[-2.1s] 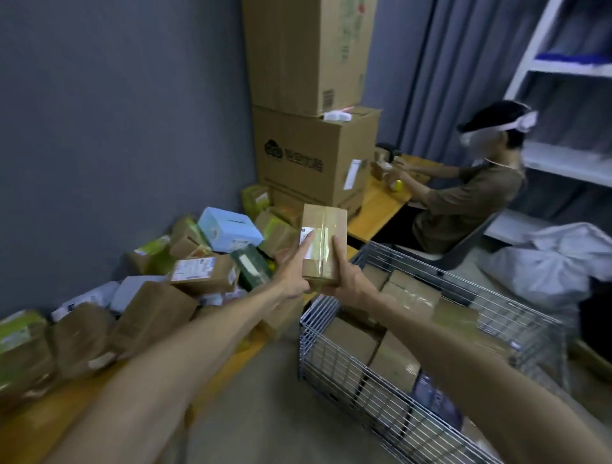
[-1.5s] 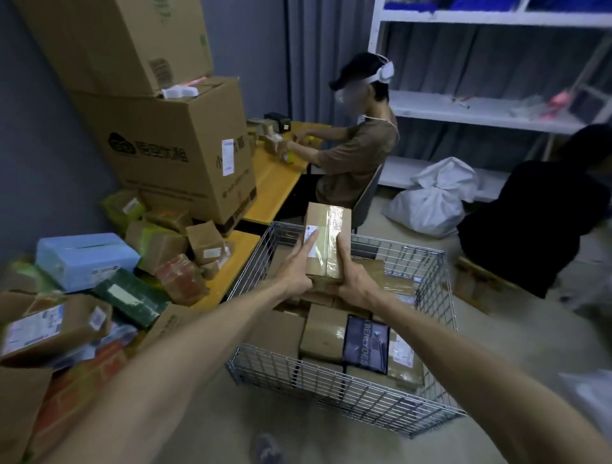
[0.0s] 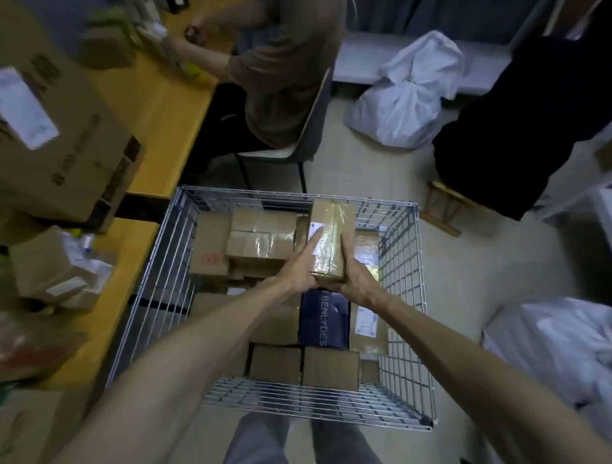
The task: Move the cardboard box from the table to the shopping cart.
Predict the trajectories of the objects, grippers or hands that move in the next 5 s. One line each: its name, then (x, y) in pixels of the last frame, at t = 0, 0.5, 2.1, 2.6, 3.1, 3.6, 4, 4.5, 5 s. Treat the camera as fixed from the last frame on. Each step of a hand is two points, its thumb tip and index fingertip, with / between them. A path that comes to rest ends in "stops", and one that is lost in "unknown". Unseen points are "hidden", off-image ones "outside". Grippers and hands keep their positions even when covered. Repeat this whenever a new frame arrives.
small taped cardboard box: (331, 239) (357, 285) (315, 309) (315, 313) (315, 313) (315, 313) (315, 313) hidden hidden
left hand: (323, 270)/(324, 233) (350, 328)/(347, 275) (312, 333)/(310, 310) (285, 312)/(285, 288) (261, 300)/(250, 268) (165, 380)/(121, 350) outside unknown
right hand: (319, 284)/(349, 228) (351, 321)/(371, 285) (323, 338)/(323, 307) (318, 324)/(325, 286) (309, 300)/(315, 257) (232, 333)/(234, 279) outside outside outside

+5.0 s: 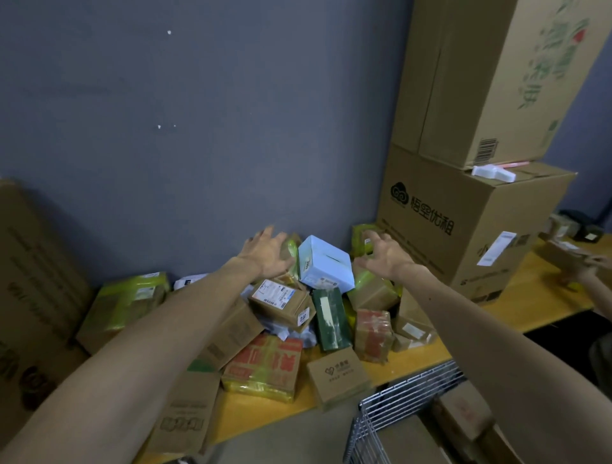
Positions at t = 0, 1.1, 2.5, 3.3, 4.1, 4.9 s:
light blue box: (326, 264) (328, 273) (324, 274) (326, 251) (326, 234) (423, 282)
left hand: (295, 259)/(285, 232) (318, 252)/(315, 237) (316, 273)/(317, 245) (321, 249)/(315, 221) (315, 244)/(308, 211) (384, 299)/(384, 252)
right hand: (356, 259)/(368, 232) (347, 264)/(360, 248) (328, 273)/(343, 254) (339, 259)/(348, 233) (331, 244)/(349, 211) (412, 314)/(449, 272)

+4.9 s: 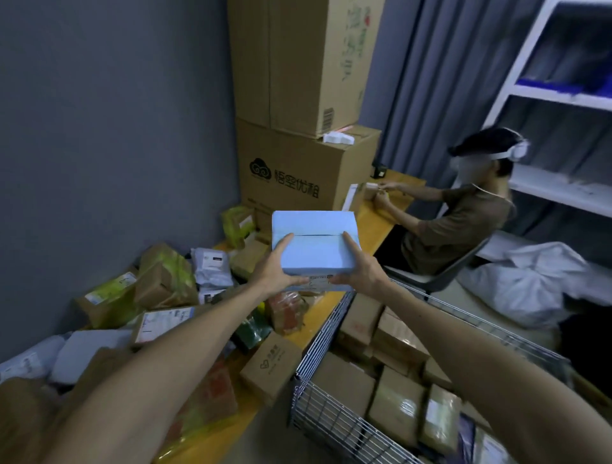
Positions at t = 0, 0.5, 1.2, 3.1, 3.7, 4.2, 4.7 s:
light blue box: (315, 247) (447, 289) (564, 364) (499, 396) (494, 400) (491, 396) (494, 393)
left hand: (307, 277)/(290, 233) (460, 330)/(444, 274) (592, 399)/(580, 342) (503, 404)/(495, 371) (498, 406)/(494, 377) (489, 403)/(489, 378) (491, 399)/(490, 370)
right hand: (334, 279)/(348, 232) (487, 343)/(516, 294) outside (532, 390)/(534, 390) (535, 394)/(531, 408) unknown

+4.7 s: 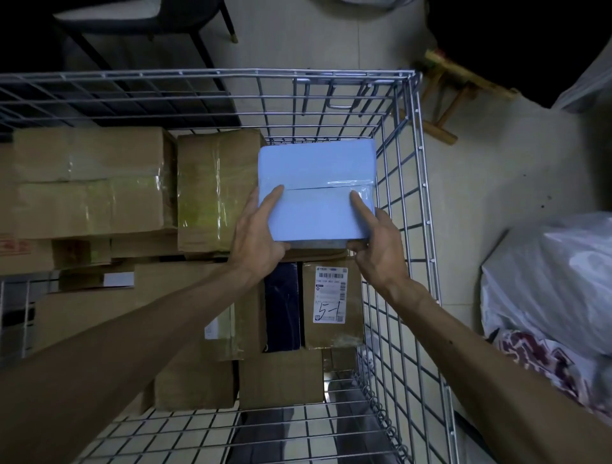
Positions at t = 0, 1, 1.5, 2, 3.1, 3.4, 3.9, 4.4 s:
light blue box: (318, 190) (315, 167) (321, 164) (323, 165) (317, 174) stops
left hand: (287, 245)/(274, 187) (289, 224)/(272, 158) (303, 219)/(278, 155) (303, 216)/(286, 155) (266, 224)/(260, 175) (207, 252)/(190, 180) unknown
right hand: (351, 238)/(351, 196) (339, 226)/(369, 160) (341, 216)/(367, 151) (331, 189)/(346, 153) (324, 222)/(326, 170) (352, 229)/(374, 151) outside/(113, 223) unknown

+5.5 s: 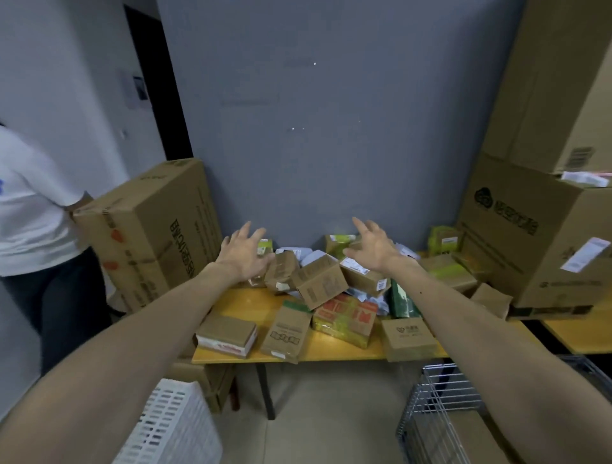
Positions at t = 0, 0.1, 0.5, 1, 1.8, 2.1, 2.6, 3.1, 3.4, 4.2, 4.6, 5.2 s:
cardboard box with crossed yellow tape: (262, 258) (262, 258) (262, 258) (262, 258) (262, 258) (246, 258) (249, 262) (248, 257) (249, 246) (264, 197) (298, 204) (428, 237)
left hand: (274, 253)/(263, 229) (275, 246)/(264, 224) (271, 227)/(260, 210) (246, 221)/(238, 209) unknown
right hand: (345, 250)/(357, 217) (341, 242)/(353, 211) (330, 228)/(339, 203) (288, 222)/(299, 202) unknown

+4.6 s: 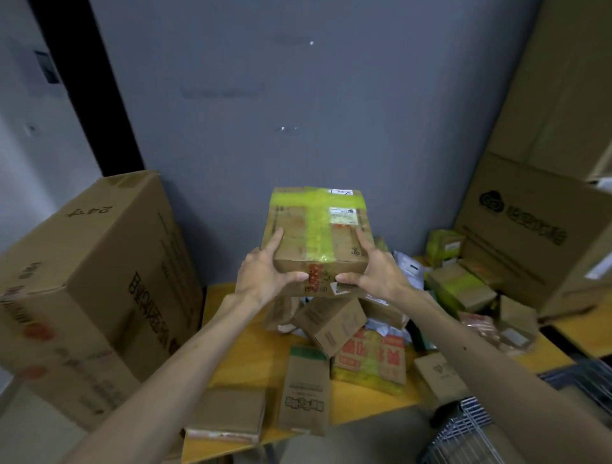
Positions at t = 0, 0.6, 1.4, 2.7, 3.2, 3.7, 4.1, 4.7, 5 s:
cardboard box with crossed yellow tape: (318, 237) (514, 281) outside outside outside outside outside outside outside
left hand: (310, 274)/(277, 229) (525, 341)/(483, 267) outside/(608, 361) outside unknown
right hand: (334, 277)/(359, 224) (553, 355)/(603, 289) outside outside outside outside outside outside outside

